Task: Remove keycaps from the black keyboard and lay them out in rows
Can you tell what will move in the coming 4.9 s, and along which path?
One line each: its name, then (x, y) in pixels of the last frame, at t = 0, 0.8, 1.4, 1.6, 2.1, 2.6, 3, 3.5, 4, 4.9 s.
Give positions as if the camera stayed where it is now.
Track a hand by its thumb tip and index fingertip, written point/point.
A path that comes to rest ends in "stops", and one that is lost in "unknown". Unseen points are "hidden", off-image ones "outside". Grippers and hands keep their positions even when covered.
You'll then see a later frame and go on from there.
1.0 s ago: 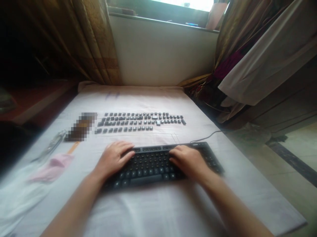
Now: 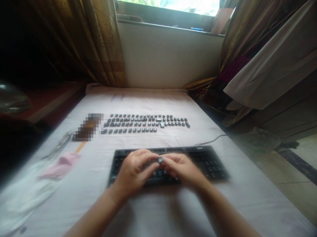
black keyboard: (167, 166) (167, 166) (167, 166) (167, 166) (167, 166) (167, 166) (167, 166) (170, 170) (166, 170) (144, 165)
wire keycap puller: hidden hidden hidden hidden hidden hidden hidden (235, 146) (228, 149) (227, 139)
black keycap: (160, 160) (155, 157) (162, 129) stops
left hand: (157, 164)/(160, 160) (152, 161)/(154, 157) (116, 139)/(116, 135) (114, 140)/(114, 136) (114, 140)/(114, 137) (115, 141)/(114, 137) (115, 141)/(115, 138) (109, 149)/(111, 146) (101, 159)/(104, 158) (158, 182)/(158, 160)
right hand: (160, 159)/(159, 165) (154, 162)/(151, 159) (163, 131)/(162, 130) (161, 131)/(160, 130) (162, 130)/(160, 128) (188, 150)/(194, 154) (190, 157)/(194, 159) (228, 149)/(225, 152) (224, 155)/(221, 157) (219, 142)/(215, 140)

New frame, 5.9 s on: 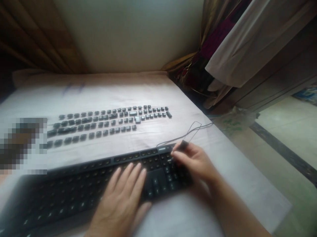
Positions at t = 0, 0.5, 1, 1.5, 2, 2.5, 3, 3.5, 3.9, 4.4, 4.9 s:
wire keycap puller: (182, 145) (187, 151) (181, 156) (180, 163) (176, 167) (174, 165) (187, 153) (154, 161) (144, 173) (149, 174) (149, 174)
left hand: (145, 200)/(147, 173) (150, 198)/(146, 172) (151, 200)/(154, 181) (149, 198)/(154, 181) (149, 198)/(154, 181) (147, 199)/(156, 184) (145, 198)/(156, 183) (146, 198)/(151, 180) (153, 201)/(153, 177) (151, 198)/(152, 177) (148, 196)/(153, 177)
right hand: (173, 153)/(174, 153) (175, 156)/(175, 155) (174, 162)/(174, 162) (172, 167)/(170, 172) (169, 168)/(167, 175) (169, 168)/(167, 172) (178, 158)/(174, 164) (161, 172)/(155, 160) (159, 176)/(153, 176) (171, 167)/(165, 164) (170, 164)/(163, 163)

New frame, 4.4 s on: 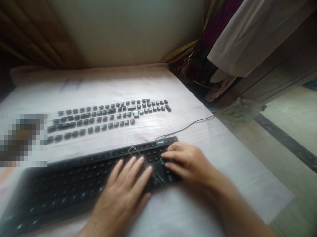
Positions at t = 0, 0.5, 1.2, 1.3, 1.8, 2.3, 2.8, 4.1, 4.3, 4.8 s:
black keycap: hidden hidden (155, 178) (154, 177) (147, 186) (146, 188) (145, 190) (139, 121) stops
left hand: (149, 188)/(150, 169) (146, 187)/(151, 169) (146, 195)/(149, 174) (149, 196)/(149, 176) (143, 192)/(145, 182) (140, 191)/(144, 185) (141, 193)/(146, 184) (139, 187)/(143, 175) stops
right hand: (169, 160)/(163, 157) (167, 156)/(161, 156) (156, 171)/(159, 187) (155, 173)/(154, 186) (146, 188)/(144, 192) (147, 193)/(146, 192) (144, 196)/(144, 191) (142, 123)/(140, 121) stops

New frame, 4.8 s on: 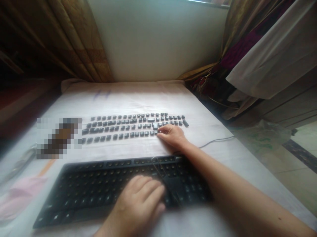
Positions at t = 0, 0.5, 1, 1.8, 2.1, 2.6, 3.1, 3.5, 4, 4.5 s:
wire keycap puller: (166, 182) (166, 182) (166, 182) (226, 151) (215, 156) (207, 164) (204, 171) (199, 171) (218, 168) (203, 180)
black keycap: hidden hidden hidden hidden hidden hidden hidden hidden (200, 177) (183, 189)
left hand: (161, 200)/(165, 190) (162, 200)/(165, 192) (163, 203)/(165, 193) (163, 206)/(164, 192) (163, 206)/(165, 190) (163, 205)/(164, 189) (163, 205)/(164, 189) (163, 207)/(165, 189) (164, 206)/(167, 189) (167, 208)/(166, 187)
right hand: (158, 135)/(157, 132) (165, 137)/(163, 137) (170, 186)/(165, 172) (216, 151)/(218, 150) (207, 160)/(205, 159) (196, 171)/(195, 171) (196, 174)/(194, 178) (192, 173)/(191, 178) (203, 172)/(200, 175) (190, 184)/(185, 186)

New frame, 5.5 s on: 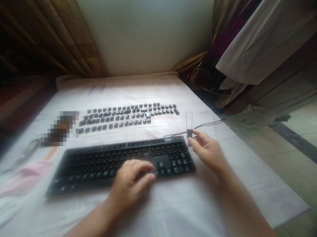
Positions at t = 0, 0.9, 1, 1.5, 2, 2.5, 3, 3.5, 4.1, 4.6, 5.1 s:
wire keycap puller: (190, 134) (191, 141) (191, 142) (191, 142) (191, 142) (191, 143) (192, 143) (192, 143) (193, 145) (204, 134) (192, 143)
black keycap: (153, 171) (150, 171) (151, 171) (152, 167) (161, 149) (153, 120) stops
left hand: (151, 173)/(152, 170) (151, 173)/(150, 169) (152, 173)/(150, 169) (149, 172)/(152, 166) (149, 175)/(150, 159) (152, 178)/(153, 165) stops
right hand: (188, 140)/(186, 132) (175, 151)/(170, 151) (163, 163)/(159, 160) (157, 170)/(153, 165) (162, 152)/(160, 149) (155, 121)/(153, 119) (155, 122)/(153, 119) (191, 140)/(192, 140) (199, 150)/(196, 146) (196, 140)/(196, 143) (186, 149)/(186, 151)

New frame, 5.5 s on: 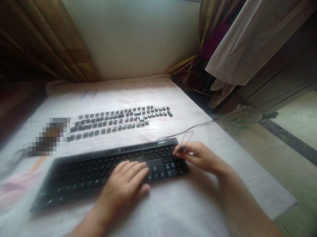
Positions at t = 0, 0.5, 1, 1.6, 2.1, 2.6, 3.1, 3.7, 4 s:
wire keycap puller: (181, 149) (179, 147) (189, 137) (160, 168) (173, 141) (192, 146) (188, 146) stops
black keycap: hidden hidden (177, 151) (148, 176) (144, 173) (143, 170) (143, 171) (145, 168) (171, 127)
left hand: (147, 183)/(147, 170) (147, 182)/(148, 170) (146, 182)/(148, 170) (146, 181)/(147, 174) (141, 177)/(143, 172) (139, 173)/(141, 167) (140, 174)/(143, 169) (140, 176)/(142, 168) (136, 177)/(139, 173)
right hand: (177, 153)/(175, 157) (176, 151)/(175, 155) (182, 143)/(180, 145) (151, 174)/(148, 176) (169, 149)/(167, 143) (192, 151)/(187, 146) (157, 163)/(151, 158) (153, 166)/(148, 160) (172, 130)/(170, 127)

